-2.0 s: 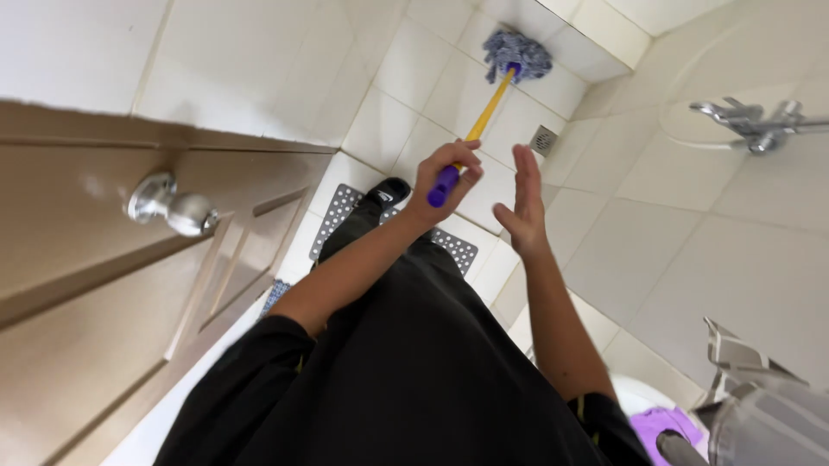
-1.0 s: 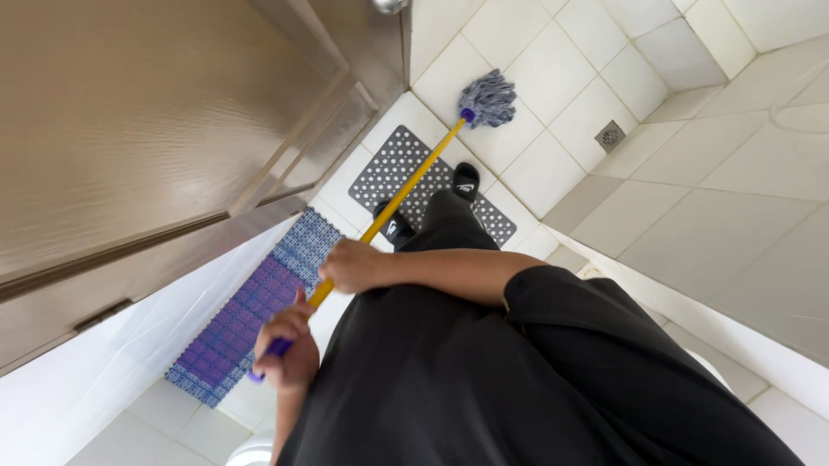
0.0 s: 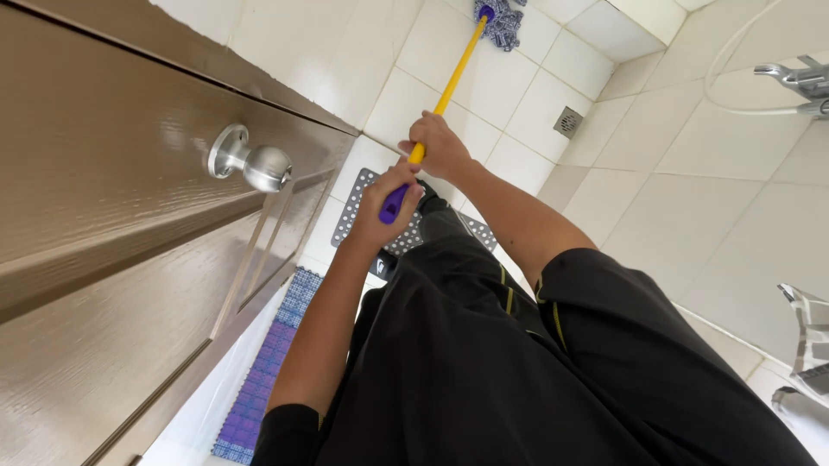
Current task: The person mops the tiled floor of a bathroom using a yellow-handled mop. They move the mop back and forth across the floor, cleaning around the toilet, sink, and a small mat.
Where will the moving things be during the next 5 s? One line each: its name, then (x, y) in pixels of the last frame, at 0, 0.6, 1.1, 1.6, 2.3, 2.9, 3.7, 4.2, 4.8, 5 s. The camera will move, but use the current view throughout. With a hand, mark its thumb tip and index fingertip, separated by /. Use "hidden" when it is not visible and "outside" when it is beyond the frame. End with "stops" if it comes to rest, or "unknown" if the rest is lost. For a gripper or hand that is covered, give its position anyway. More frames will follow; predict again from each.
yellow-handled mop: (456, 76) (328, 235) (337, 223) (462, 91) (391, 251) (487, 234) (415, 261) (345, 226) (524, 97) (553, 88)
left hand: (414, 190)/(412, 183) (244, 444)/(265, 423) (257, 384)/(268, 379) (385, 195)/(392, 193) (245, 391)/(253, 391) (376, 260)/(381, 263) (296, 354)/(303, 354) (259, 406)/(263, 404) (453, 196)/(458, 193) (493, 173)/(497, 170)
right hand: (400, 149)/(412, 148) (293, 356)/(297, 342) (302, 323)/(299, 321) (389, 168)/(398, 165) (294, 353)/(304, 330) (394, 251)/(398, 249) (325, 309)/(342, 305) (294, 343)/(283, 339) (442, 167)/(452, 167) (472, 141)/(486, 145)

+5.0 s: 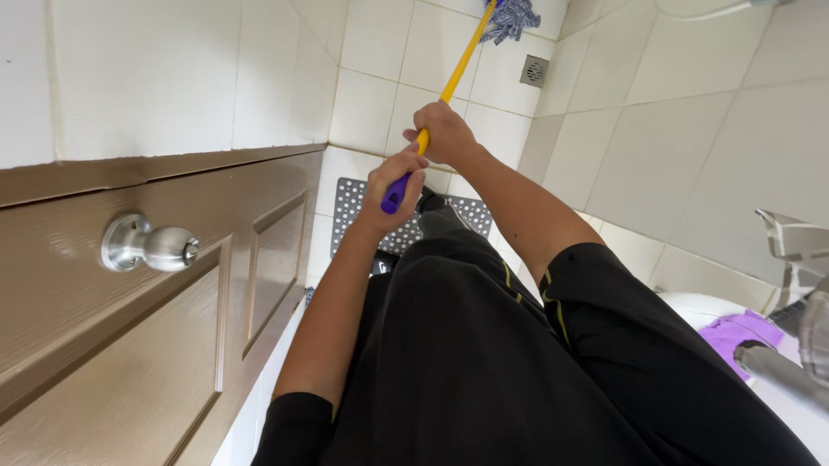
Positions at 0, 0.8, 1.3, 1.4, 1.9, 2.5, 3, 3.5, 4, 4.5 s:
yellow-handled mop: (461, 65) (389, 232) (472, 108) (496, 90) (406, 163) (330, 269) (355, 90) (341, 152) (363, 227) (402, 62)
left hand: (417, 175)/(419, 170) (321, 399)/(325, 397) (405, 219)/(408, 211) (436, 195)/(439, 184) (310, 311)/(320, 300) outside/(322, 457) (367, 238)/(359, 224) (309, 312)/(316, 310) (303, 397)/(317, 387) (340, 188)/(347, 179)
right hand: (406, 137)/(422, 136) (351, 356)/(355, 341) (411, 188)/(420, 182) (435, 162)/(445, 157) (353, 255)/(347, 254) (341, 391)/(342, 377) (353, 185)/(358, 172) (317, 255)/(330, 233) (341, 332)/(344, 320) (374, 155)/(372, 154)

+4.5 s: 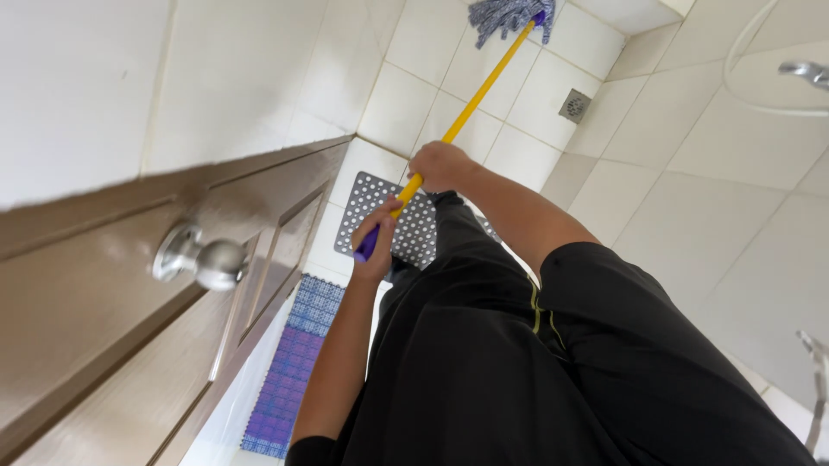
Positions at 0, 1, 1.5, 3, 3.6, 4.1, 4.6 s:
yellow-handled mop: (474, 102) (558, 235) (525, 237) outside outside outside outside
left hand: (388, 218)/(396, 209) (533, 392)/(528, 381) (616, 432)/(606, 412) outside outside outside outside
right hand: (420, 182)/(417, 179) (512, 261)/(521, 273) (537, 287)/(537, 300) outside outside outside outside

